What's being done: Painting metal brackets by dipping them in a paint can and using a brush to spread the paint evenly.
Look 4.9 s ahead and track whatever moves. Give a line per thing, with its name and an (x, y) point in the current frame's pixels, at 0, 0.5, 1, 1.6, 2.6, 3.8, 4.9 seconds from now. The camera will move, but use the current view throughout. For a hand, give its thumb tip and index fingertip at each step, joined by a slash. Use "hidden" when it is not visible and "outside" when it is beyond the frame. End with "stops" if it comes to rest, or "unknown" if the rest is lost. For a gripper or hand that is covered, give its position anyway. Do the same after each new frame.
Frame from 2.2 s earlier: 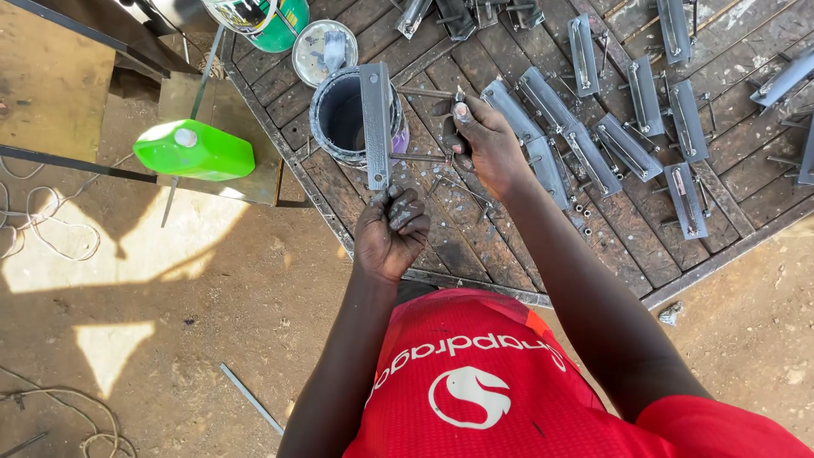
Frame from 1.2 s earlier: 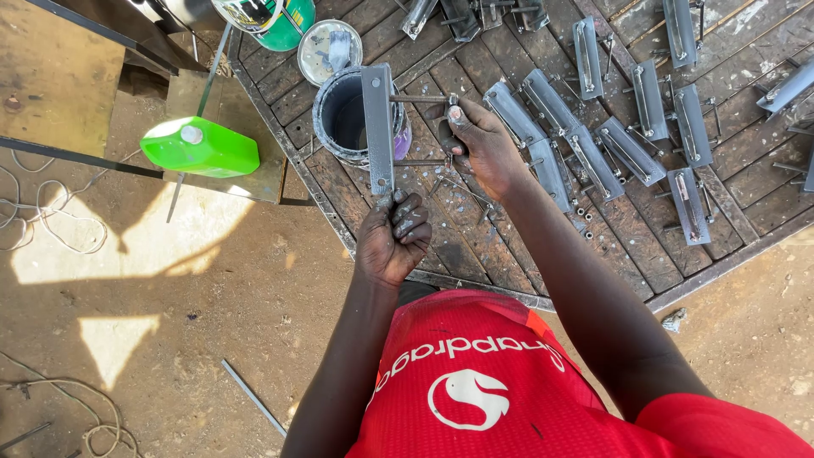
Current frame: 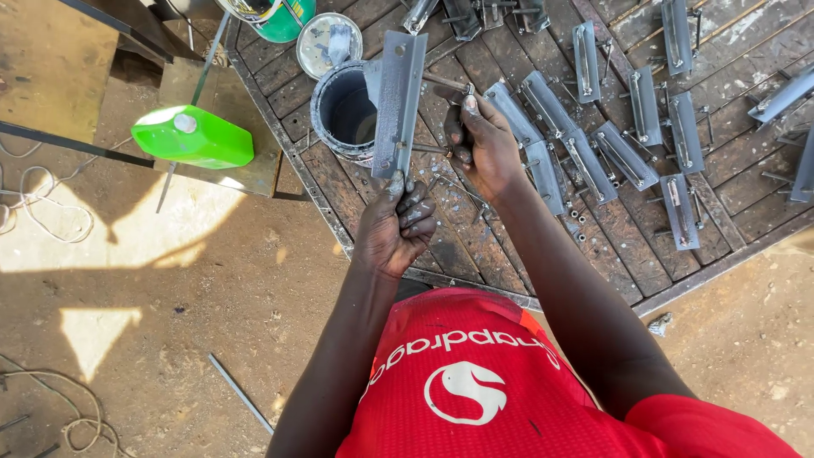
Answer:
grey angle bracket with two long bolts: (398, 106) (414, 107) (422, 155) (406, 189) (395, 189) (306, 205) (318, 162)
paintbrush coated in grey paint: (375, 87) (375, 87) (375, 87) (375, 87) (375, 87) (370, 101) (405, 174)
left hand: (407, 176)/(408, 190) (411, 175)/(417, 188) (407, 194)/(409, 204) (392, 195)/(394, 204) (404, 188)/(417, 209) (326, 235)/(272, 207) (360, 197)/(289, 178)
right hand: (466, 99)/(441, 90) (472, 110)/(471, 91) (482, 135)/(480, 122) (440, 195)/(443, 189) (405, 205)/(411, 204) (401, 124)/(376, 117) (444, 167)/(435, 172)

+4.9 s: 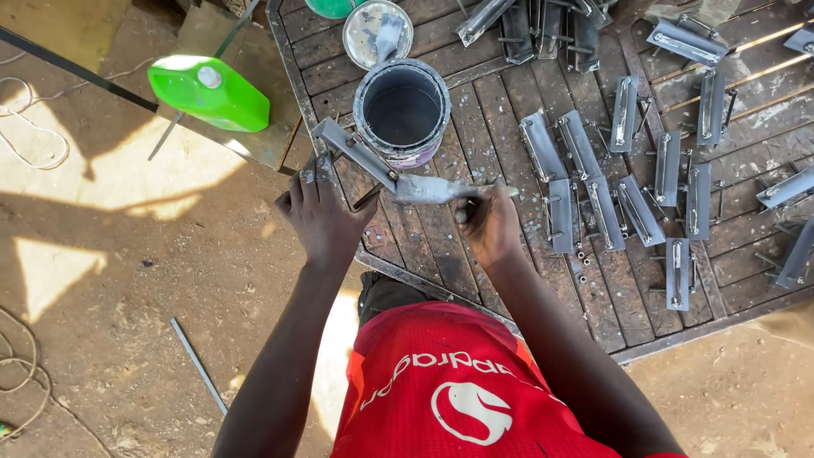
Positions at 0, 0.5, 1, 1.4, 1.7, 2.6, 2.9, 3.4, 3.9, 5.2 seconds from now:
grey angle bracket with two long bolts: (356, 155) (363, 167) (349, 172) (321, 177) (301, 163) (331, 141) (349, 117) (355, 96) (360, 90) (361, 140)
paintbrush coated in grey paint: (452, 191) (467, 197) (473, 161) (408, 89) (393, 95) (444, 100) (448, 137) (449, 125) (444, 125) (484, 137)
left hand: (390, 200)/(322, 165) (394, 205)/(324, 170) (382, 211)/(311, 180) (343, 203)/(288, 184) (325, 192)/(269, 170) (354, 176)/(296, 147) (380, 157)/(310, 120) (392, 142)/(316, 98) (396, 133)/(320, 88) (371, 144)/(332, 113)
right hand: (483, 190)/(472, 191) (497, 193)/(484, 199) (489, 159)/(489, 152) (409, 91)/(412, 79) (388, 95)/(402, 92) (476, 96)/(475, 101) (482, 135)/(471, 138) (488, 125)/(476, 128) (480, 122)/(468, 126) (504, 148)/(503, 139)

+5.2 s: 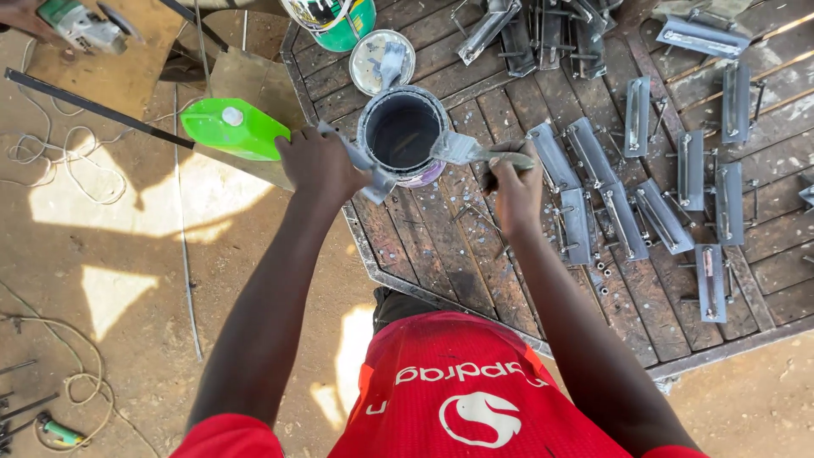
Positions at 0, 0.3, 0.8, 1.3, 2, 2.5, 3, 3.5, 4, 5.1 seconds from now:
grey angle bracket with two long bolts: (359, 165) (384, 183) (389, 186) (384, 184) (349, 189) (347, 235) (359, 226) (390, 241) (412, 240) (419, 249)
paintbrush coated in grey paint: (478, 153) (446, 173) (452, 187) (446, 183) (474, 168) (423, 105) (435, 111) stops
thin metal bar with two pins: (483, 219) (483, 219) (483, 219) (483, 219) (483, 219) (483, 219) (483, 219) (482, 226) (483, 227) (432, 240)
left hand: (367, 168)/(329, 142) (392, 169)/(354, 160) (407, 163)/(346, 147) (393, 169)/(339, 151) (377, 179)/(337, 178) (336, 225)/(340, 268) (350, 215)/(368, 253) (373, 227)/(394, 267) (388, 229)/(416, 265) (397, 233)/(418, 267)
right hand: (496, 163)/(496, 154) (462, 191)/(456, 177) (462, 209)/(454, 195) (458, 213)/(451, 200) (480, 196)/(484, 178) (425, 134)/(425, 114) (478, 148)/(479, 138) (480, 237)/(486, 234) (487, 230)/(483, 219) (447, 257)/(444, 248)

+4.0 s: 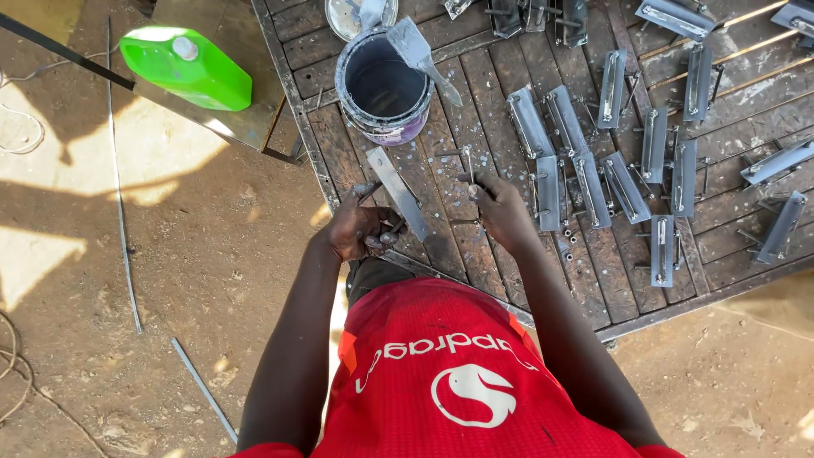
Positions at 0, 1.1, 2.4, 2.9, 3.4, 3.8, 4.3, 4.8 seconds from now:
grey angle bracket with two long bolts: (398, 193) (408, 201) (408, 197) (409, 191) (416, 194) (416, 184) (410, 175) (411, 170)
thin metal bar with two pins: (472, 183) (425, 190) (424, 201) (424, 202) (434, 190) (428, 196) (422, 174) (420, 171)
left hand: (375, 180)/(401, 221) (385, 182)/(405, 221) (388, 182)/(405, 218) (390, 173)/(407, 210) (394, 175)/(415, 211) (393, 169)/(415, 206) (387, 169)/(413, 202) (387, 166)/(413, 200)
right hand: (476, 187)/(471, 177) (439, 209)/(435, 200) (427, 218)/(444, 197) (417, 224)/(428, 159) (434, 219)/(435, 153) (432, 228)/(429, 154) (444, 204)/(449, 194) (456, 219)/(461, 206)

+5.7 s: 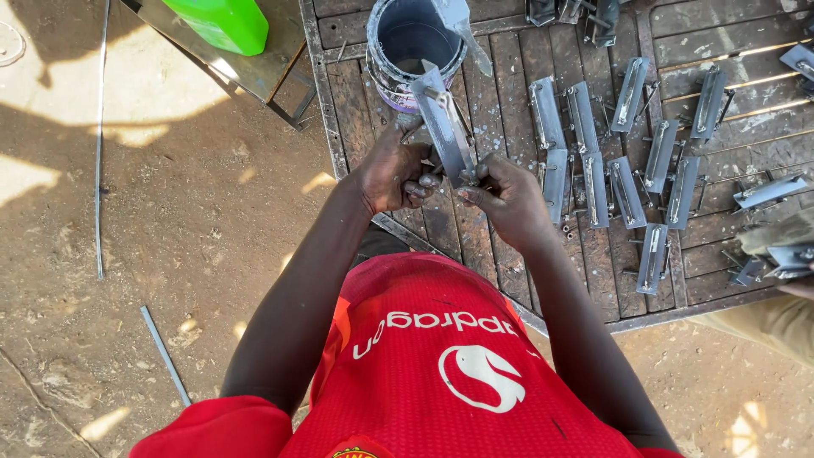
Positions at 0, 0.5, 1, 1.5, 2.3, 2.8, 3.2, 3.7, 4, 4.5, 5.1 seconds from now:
grey angle bracket with two long bolts: (444, 127) (462, 138) (463, 143) (463, 143) (487, 149) (494, 159) (514, 192) (606, 135) (693, 83) (680, 78) (672, 77)
thin metal bar with two pins: (455, 130) (466, 153) (479, 147) (465, 147) (489, 152) (498, 163) (517, 195) (612, 135) (700, 79) (685, 72) (674, 77)
left hand: (423, 112)/(439, 163) (447, 113)/(455, 163) (441, 114)/(450, 166) (446, 116)/(451, 172) (473, 124)/(479, 179) (485, 138)/(481, 200) (504, 163)/(492, 219) (461, 155)/(458, 168) (452, 152)/(449, 164) (447, 139)/(447, 153) (444, 141)/(433, 153)
right hand: (467, 188)/(479, 180) (472, 173)/(492, 118) (477, 165)/(483, 115) (473, 165)/(480, 124) (510, 163)/(511, 131) (499, 187)/(510, 161) (525, 205)/(531, 183) (611, 144)/(618, 136) (695, 83)/(700, 86) (679, 55)/(698, 50) (566, 28)/(575, 29)

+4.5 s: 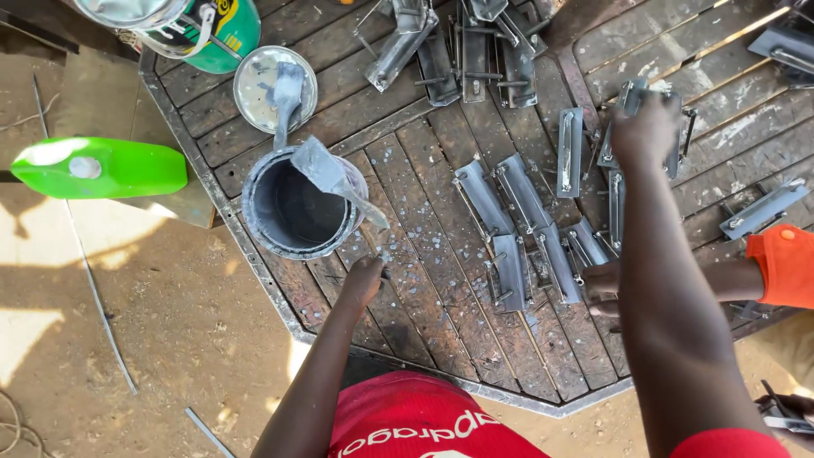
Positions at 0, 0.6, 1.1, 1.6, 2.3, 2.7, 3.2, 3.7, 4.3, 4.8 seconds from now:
dark unpainted angle bracket: hidden (487, 66) (399, 258) (350, 295) (331, 301) (361, 312) (359, 323) (342, 308) (372, 318) (377, 312)
thin metal bar with two pins: hidden hidden (400, 262) (350, 322) (374, 327) (374, 326) (373, 324) (373, 323) (347, 293) (347, 293)
left hand: (381, 258)/(386, 271) (379, 259)/(377, 260) (390, 251)/(395, 242) (344, 275)/(341, 262) (334, 301)/(328, 288) (350, 295)/(355, 286) (355, 315)/(360, 304) (331, 305)/(333, 290) (373, 336)/(375, 326) (325, 345)/(334, 334)
right hand: (611, 111)/(633, 96) (477, 100)/(489, 92) (405, 305)/(401, 281) (364, 336)/(367, 312) (365, 343)/(375, 318) (359, 348)/(373, 332) (366, 356)/(366, 342) (378, 331)/(385, 306) (373, 306)/(382, 286) (410, 280)/(418, 263)

